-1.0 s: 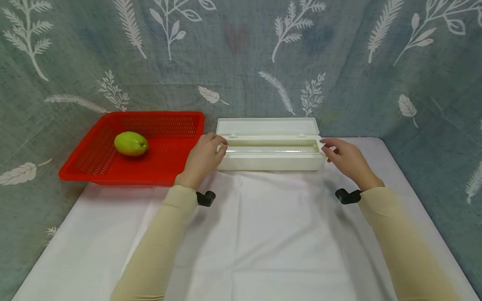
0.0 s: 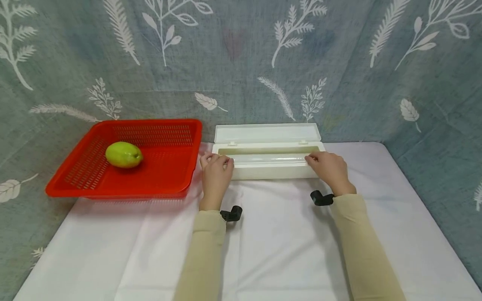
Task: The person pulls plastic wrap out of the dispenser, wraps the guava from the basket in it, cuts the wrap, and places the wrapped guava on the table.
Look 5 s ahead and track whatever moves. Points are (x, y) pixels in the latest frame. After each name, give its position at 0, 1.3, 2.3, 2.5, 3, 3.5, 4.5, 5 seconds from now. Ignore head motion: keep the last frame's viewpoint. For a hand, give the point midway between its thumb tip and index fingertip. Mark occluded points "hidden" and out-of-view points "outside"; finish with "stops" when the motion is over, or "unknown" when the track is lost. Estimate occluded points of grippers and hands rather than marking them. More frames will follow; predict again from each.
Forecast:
clear plastic wrap: (269, 160) (270, 159) (274, 156) (273, 155) (274, 151) (277, 152) (278, 156) (277, 159)
left hand: (222, 160) (224, 160) (233, 161) (230, 160) (225, 150) (223, 151) (235, 164) (228, 176)
right hand: (297, 158) (302, 152) (301, 145) (303, 144) (306, 143) (310, 139) (315, 137) (316, 137)

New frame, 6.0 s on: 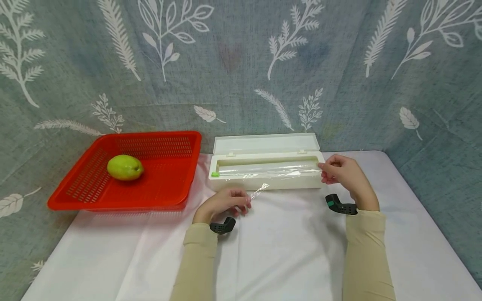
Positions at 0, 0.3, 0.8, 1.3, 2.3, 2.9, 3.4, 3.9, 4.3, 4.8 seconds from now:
clear plastic wrap: (277, 176) (278, 178) (278, 179) (277, 179) (275, 177) (274, 174) (276, 170) (278, 163) stops
left hand: (241, 201) (242, 202) (243, 202) (244, 203) (229, 198) (220, 190) (216, 172) (214, 166) (208, 165) (202, 165)
right hand: (312, 166) (314, 176) (309, 185) (311, 189) (323, 173) (323, 167) (324, 163) (329, 156) (335, 155) (343, 153)

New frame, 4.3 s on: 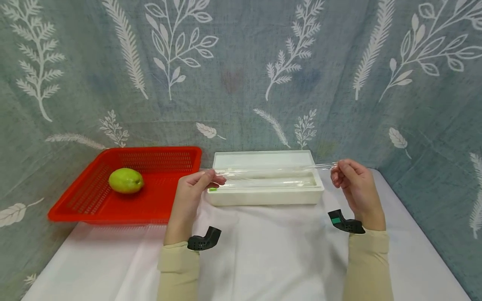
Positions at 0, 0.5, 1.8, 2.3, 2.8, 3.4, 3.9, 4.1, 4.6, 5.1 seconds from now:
clear plastic wrap: (274, 174) (273, 173) (278, 173) (279, 175) (278, 180) (280, 188) (281, 195) (283, 201) (282, 219) (279, 263)
left hand: (209, 176) (204, 175) (198, 175) (194, 176) (188, 184) (178, 197) (172, 205) (168, 213) (163, 246) outside
right hand: (327, 168) (334, 165) (349, 160) (355, 162) (365, 168) (382, 180) (397, 192) (404, 197) (405, 221) (389, 285)

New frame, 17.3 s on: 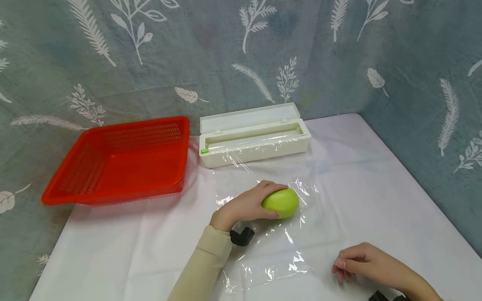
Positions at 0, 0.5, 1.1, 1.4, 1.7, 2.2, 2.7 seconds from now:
clear plastic wrap: (270, 230) (271, 229) (262, 204) (261, 200) (257, 199) stops
right hand: (329, 267) (322, 241) (299, 204) (285, 183) (277, 177) (273, 173) (271, 174)

